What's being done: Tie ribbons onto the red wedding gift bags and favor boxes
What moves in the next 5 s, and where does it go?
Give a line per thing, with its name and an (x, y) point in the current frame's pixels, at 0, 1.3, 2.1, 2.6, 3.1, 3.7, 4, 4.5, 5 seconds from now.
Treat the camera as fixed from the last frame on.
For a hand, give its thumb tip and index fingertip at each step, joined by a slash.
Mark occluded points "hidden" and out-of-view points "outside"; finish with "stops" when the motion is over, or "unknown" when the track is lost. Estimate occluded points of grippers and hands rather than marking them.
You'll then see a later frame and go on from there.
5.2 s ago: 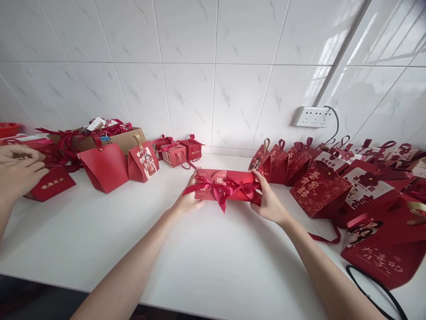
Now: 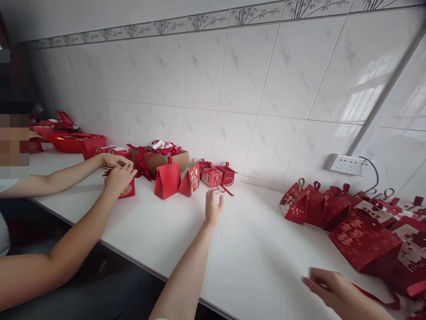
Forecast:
bride-and-groom gift bag with gold loop: (190, 180) (241, 183) (297, 220) (287, 227) (300, 234) (315, 252) (315, 247) (292, 229) (297, 251)
left hand: (221, 193)/(221, 192) (235, 189)/(225, 184) (263, 230)/(276, 227) (272, 227)/(267, 212) (277, 247)/(281, 221) (276, 240)/(284, 248) (282, 252)/(288, 240) (292, 256)/(287, 223) (285, 231)/(279, 225)
right hand: (297, 277)/(316, 296) (257, 226)/(257, 221) (295, 221)/(284, 219) (297, 226)/(293, 242) (327, 245)/(294, 219) (325, 253)/(320, 224) (333, 251)/(314, 221) (284, 250)/(285, 219) (302, 238)/(292, 234)

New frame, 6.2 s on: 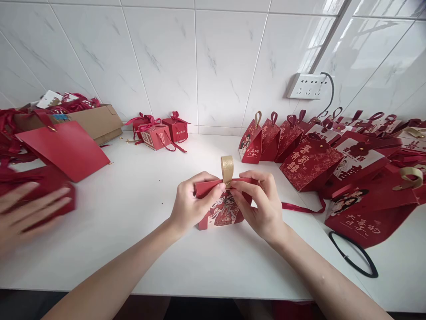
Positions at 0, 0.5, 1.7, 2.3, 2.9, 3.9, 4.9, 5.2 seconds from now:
bride-and-groom gift bag with gold loop: (223, 204) (222, 203) (224, 206) (222, 207) (262, 178) (275, 166) stops
square red favor box with ribbon and gold emblem: (41, 191) (41, 191) (41, 191) (41, 191) (182, 164) (228, 196) (222, 184) (222, 185)
left hand: (222, 184)/(219, 193) (222, 183)/(221, 192) (225, 186)/(221, 193) (223, 183)/(221, 195) (190, 165)/(163, 141) (220, 219)/(215, 164) (215, 209)/(211, 162) (215, 210)/(210, 160)
right hand: (238, 188)/(230, 185) (235, 188)/(231, 185) (237, 187)/(237, 185) (237, 185)/(231, 184) (283, 158)/(286, 155) (246, 198)/(235, 190) (235, 185)/(241, 190) (235, 186)/(241, 190)

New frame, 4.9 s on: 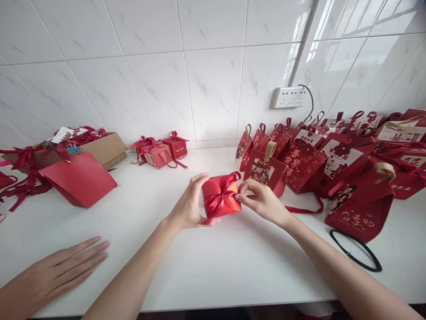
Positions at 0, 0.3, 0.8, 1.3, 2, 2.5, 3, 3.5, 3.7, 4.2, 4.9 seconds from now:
square red favor box with ribbon and gold emblem: (221, 196) (221, 196) (221, 196) (221, 197) (218, 188) (203, 179) (212, 210) (216, 210) (217, 211) (212, 217) (221, 231)
left hand: (219, 219)/(210, 176) (219, 220)/(209, 174) (219, 219)/(209, 174) (223, 206)/(219, 177) (217, 194)/(215, 180) (201, 181)/(199, 172) (196, 176)/(196, 177) (214, 207)/(207, 216) (215, 197)/(206, 212) (200, 192)/(192, 206) (257, 288)/(255, 313)
right hand: (234, 194)/(241, 198) (235, 196)/(241, 199) (235, 196)/(241, 199) (228, 204)/(239, 212) (226, 210)/(239, 219) (257, 259)/(271, 250) (311, 164)/(298, 194) (233, 193)/(238, 196) (233, 192)/(241, 203) (231, 196)/(236, 198) (204, 161)/(203, 167)

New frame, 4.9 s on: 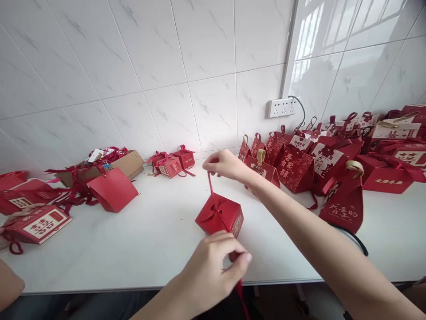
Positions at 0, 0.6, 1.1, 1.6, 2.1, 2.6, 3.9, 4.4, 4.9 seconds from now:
square red favor box with ribbon and gold emblem: (220, 218) (222, 228) (223, 228) (225, 232) (219, 226) (230, 215) (234, 210) (241, 213) (225, 217)
left hand: (246, 255)/(246, 273) (190, 219)/(183, 233) (204, 212)/(200, 224) (202, 222)/(190, 235) (206, 198)/(201, 207) (212, 197)/(209, 203) (233, 179)/(229, 188) (241, 207)/(234, 210) (213, 193)/(211, 199)
right hand: (207, 168)/(206, 173) (255, 206)/(256, 204) (233, 212)/(243, 218) (236, 217)/(250, 220) (235, 215)/(244, 220) (217, 190)/(218, 198) (238, 185)/(239, 188) (236, 182)/(239, 191) (253, 183)/(257, 197)

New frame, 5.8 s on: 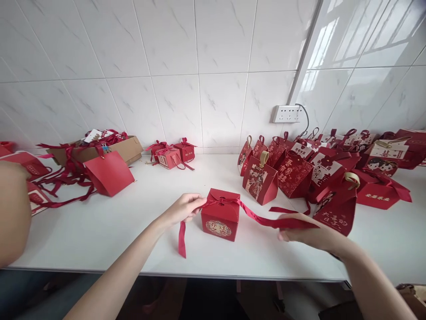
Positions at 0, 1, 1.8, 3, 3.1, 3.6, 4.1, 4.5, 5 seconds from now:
square red favor box with ribbon and gold emblem: (221, 214) (221, 214) (220, 216) (227, 207) (226, 204) (228, 205) (228, 207) stops
left hand: (210, 198)/(196, 208) (209, 203)/(198, 213) (206, 203)/(194, 212) (211, 190)/(211, 192) (208, 195)/(206, 195) (232, 180)/(230, 182) (225, 192)/(228, 197) (228, 188)/(231, 198) (226, 189)/(231, 196)
right hand: (276, 231)/(277, 227) (241, 185)/(240, 212) (242, 209)/(252, 215) (223, 189)/(222, 188) (224, 189)/(222, 190) (227, 191)/(226, 195) (229, 188)/(230, 192) (229, 186)/(229, 191) (235, 194)/(232, 195)

